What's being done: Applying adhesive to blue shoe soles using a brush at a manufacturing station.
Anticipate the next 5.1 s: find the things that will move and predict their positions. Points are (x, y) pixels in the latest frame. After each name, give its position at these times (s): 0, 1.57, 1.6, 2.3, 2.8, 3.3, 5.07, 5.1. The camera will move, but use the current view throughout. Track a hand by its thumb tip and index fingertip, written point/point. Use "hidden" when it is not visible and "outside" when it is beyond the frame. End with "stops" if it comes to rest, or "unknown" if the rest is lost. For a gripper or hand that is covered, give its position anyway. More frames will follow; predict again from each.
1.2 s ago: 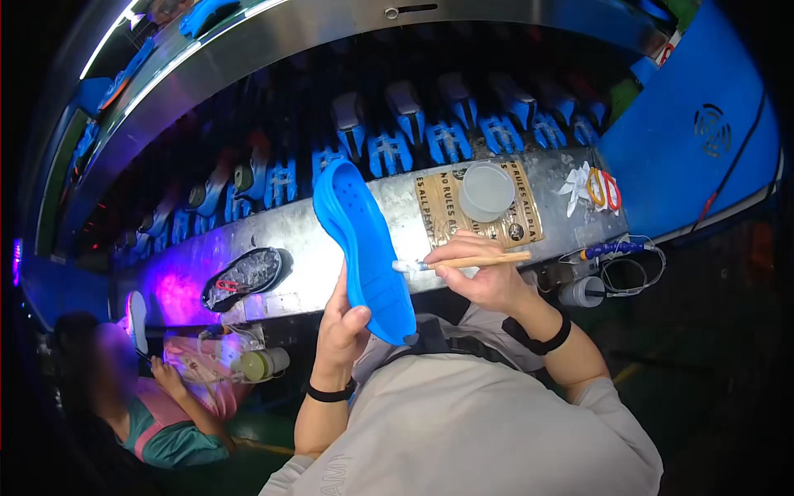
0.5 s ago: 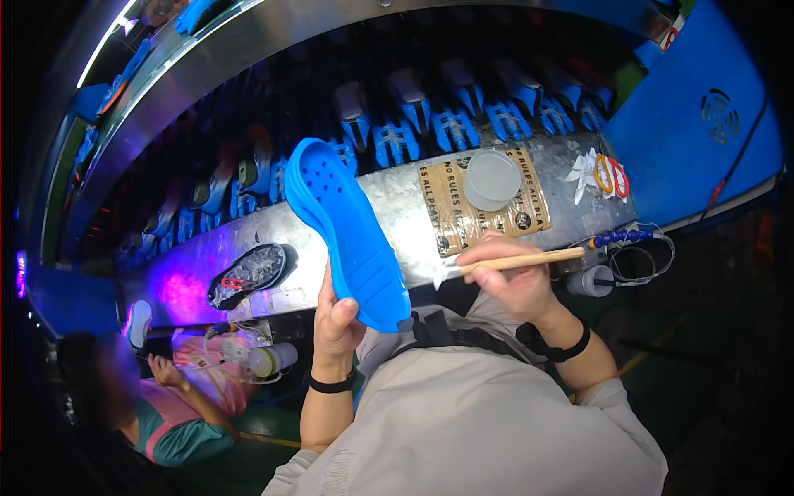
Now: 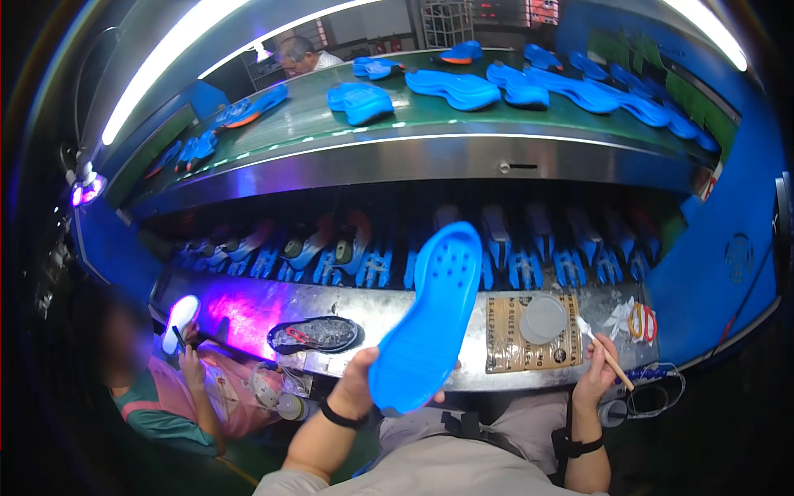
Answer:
wooden-handled glue brush: (607, 355) (591, 358) (592, 358) (582, 322) (534, 351) (529, 354) (564, 358) (567, 355)
blue shoe sole: (429, 317) (336, 70) stops
blue shoe sole: hidden (280, 139) (281, 143) (444, 395) (453, 380) (449, 378) (319, 139) (311, 115)
left hand: (371, 334)/(444, 323) (239, 172)/(234, 186) (235, 178)/(231, 189) (420, 391)/(461, 377) (437, 402)/(455, 368) (432, 396)/(451, 366) (288, 142)/(328, 130) (286, 125)/(318, 116)
right hand: (601, 349)/(599, 337) (582, 354)/(583, 345) (582, 350)/(583, 341) (566, 321)/(564, 319) (514, 354)/(511, 344) (507, 359)/(504, 352) (550, 357)/(542, 348) (556, 354)/(549, 344)

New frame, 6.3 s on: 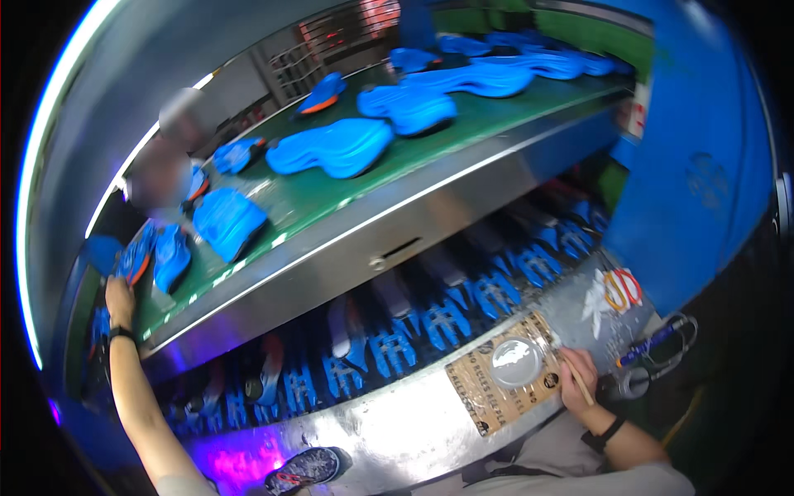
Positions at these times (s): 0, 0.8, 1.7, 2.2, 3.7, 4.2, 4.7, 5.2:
wooden-handled glue brush: (576, 376) (586, 343) (511, 423) (495, 436) (507, 472) (536, 439) (568, 405) (569, 376)
blue shoe sole: hidden (161, 319) (410, 441) (423, 447) (378, 439) (395, 445) (161, 212) (161, 212)
blue shoe sole: (171, 257) (171, 257) (171, 257) (171, 257) (171, 257) (171, 257) (171, 257) (109, 317)
left hand: (131, 285)/(127, 281) (179, 372)/(182, 360) outside/(417, 447) outside/(426, 449) outside/(386, 451) outside/(393, 459) (116, 279)/(147, 264) (103, 319)/(109, 317)
right hand: (566, 367)/(566, 351) (570, 345)/(566, 339) (488, 434)/(482, 427) (474, 446)/(468, 439) (480, 484)/(472, 482) (520, 448)/(510, 444) (556, 405)/(547, 397) (560, 373)/(559, 357)

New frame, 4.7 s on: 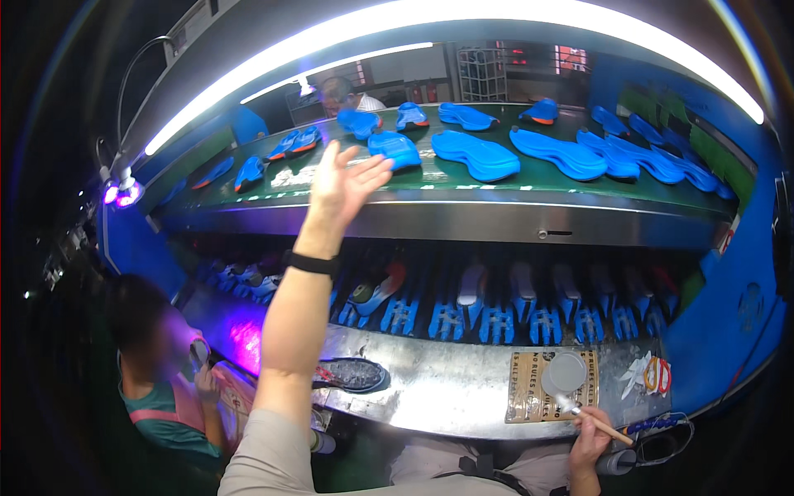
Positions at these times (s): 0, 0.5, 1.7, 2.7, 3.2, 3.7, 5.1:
wooden-handled glue brush: (595, 423) (597, 413) (593, 378) (542, 425) (542, 421) (536, 448) (595, 401)
blue shoe sole: (249, 172) (251, 168) (420, 438) (456, 433) (453, 431) (443, 425) (339, 154)
left hand: (331, 140)/(354, 149) (242, 165)/(245, 168) (402, 389)/(418, 390) (447, 451)/(467, 421) (447, 453)/(466, 421) (440, 451)/(458, 415) (343, 201)/(354, 195)
right hand: (589, 418)/(585, 411) (593, 407)/(599, 395) (577, 379)/(575, 377) (521, 427)/(520, 420) (521, 422)/(521, 416) (511, 453)/(509, 448) (591, 395)/(595, 384)

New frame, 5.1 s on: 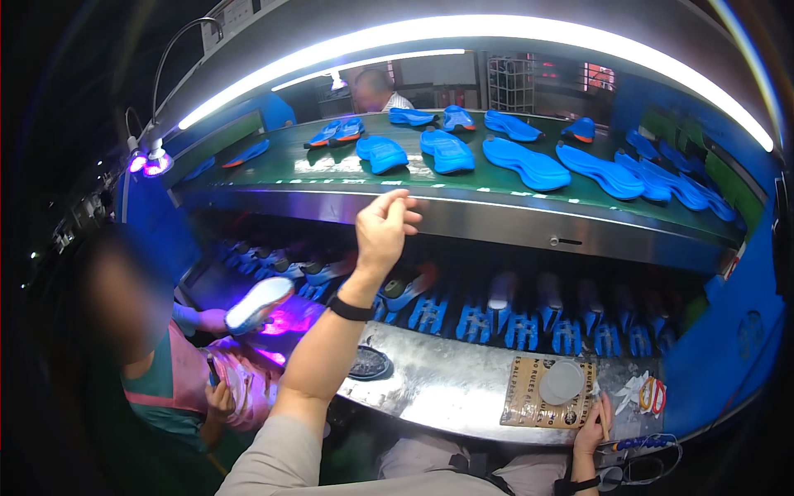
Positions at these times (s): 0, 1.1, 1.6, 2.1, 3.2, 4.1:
wooden-handled glue brush: (602, 413) (589, 430) (590, 424) (595, 415) (563, 410) (522, 437)
blue shoe sole: hidden hidden hidden (325, 172) (456, 397) (457, 396)
left hand: (400, 197)/(409, 193) (316, 141)/(319, 130) (322, 146)/(322, 142) (305, 178)/(304, 183) (445, 440)/(459, 401) (445, 442)/(461, 400)
right hand: (599, 406)/(604, 396) (585, 419)/(592, 408) (585, 413)/(594, 401) (590, 406)/(595, 398) (551, 405)/(550, 399) (502, 435)/(500, 428)

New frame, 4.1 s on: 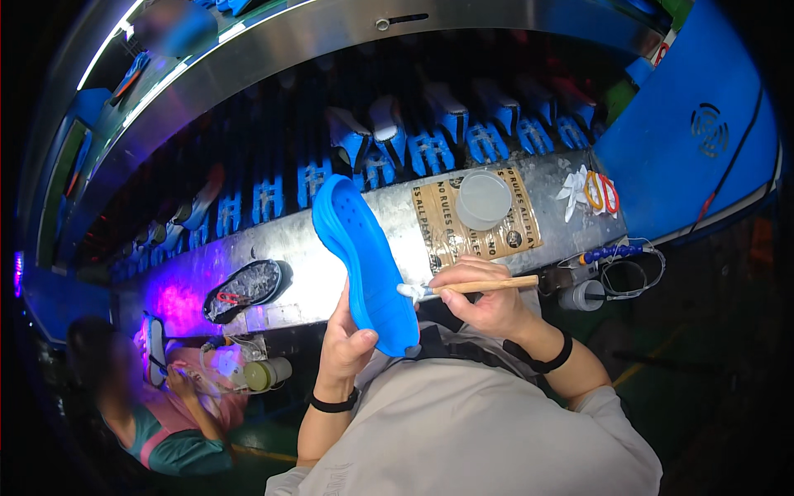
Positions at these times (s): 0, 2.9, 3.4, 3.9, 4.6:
wooden-handled glue brush: (471, 286) (548, 250) (543, 240) (560, 219) (530, 199)
blue shoe sole: hidden hidden hidden (146, 78) (345, 290)
left hand: (379, 335)/(377, 267) (121, 99)/(125, 98) (132, 86)/(133, 81) (128, 109)/(126, 109) (317, 313)/(356, 286)
right hand: (446, 293)/(438, 285) (540, 237)/(546, 223) (537, 229)/(542, 212) (542, 211)/(541, 203) (508, 200)/(507, 195)

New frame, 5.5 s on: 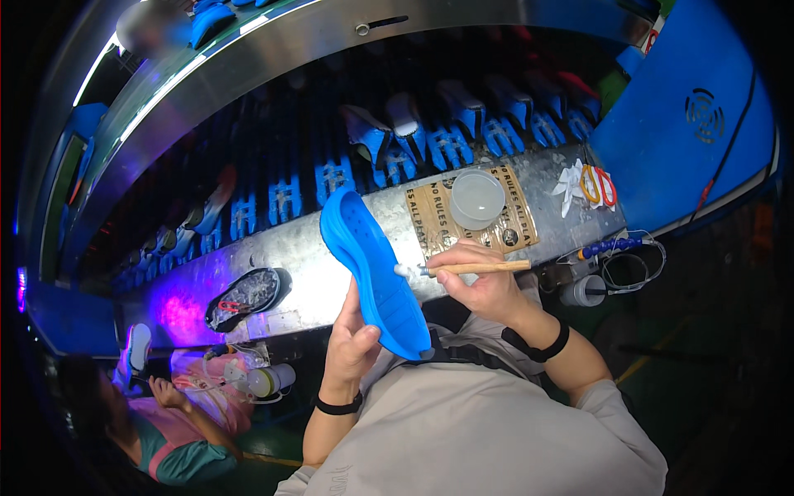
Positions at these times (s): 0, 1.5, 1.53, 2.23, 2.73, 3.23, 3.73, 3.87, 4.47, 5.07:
wooden-handled glue brush: (465, 268) (471, 300) (471, 301) (491, 284) (548, 222) (537, 220) (525, 220) (520, 218) (501, 235) (502, 224)
blue shoe sole: (376, 275) (341, 260) (341, 260) (331, 255) (317, 263) (133, 70) (133, 70) (133, 70) hidden hidden
left hand: (381, 328)/(372, 265) (361, 333)/(339, 260) (361, 334)/(339, 258) (321, 305)/(338, 250) (261, 288)/(332, 254) (135, 79)/(165, 71) (133, 84)/(152, 72) (140, 98)/(162, 82) (313, 425)/(307, 425) (341, 437)/(339, 439)
right hand: (441, 277)/(436, 268) (443, 305)/(435, 296) (444, 308)/(436, 299) (463, 295)/(451, 283) (537, 215)/(535, 200) (531, 213)/(530, 200) (517, 214)/(518, 201) (514, 215)/(516, 199) (495, 237)/(488, 209) (523, 227)/(515, 204)

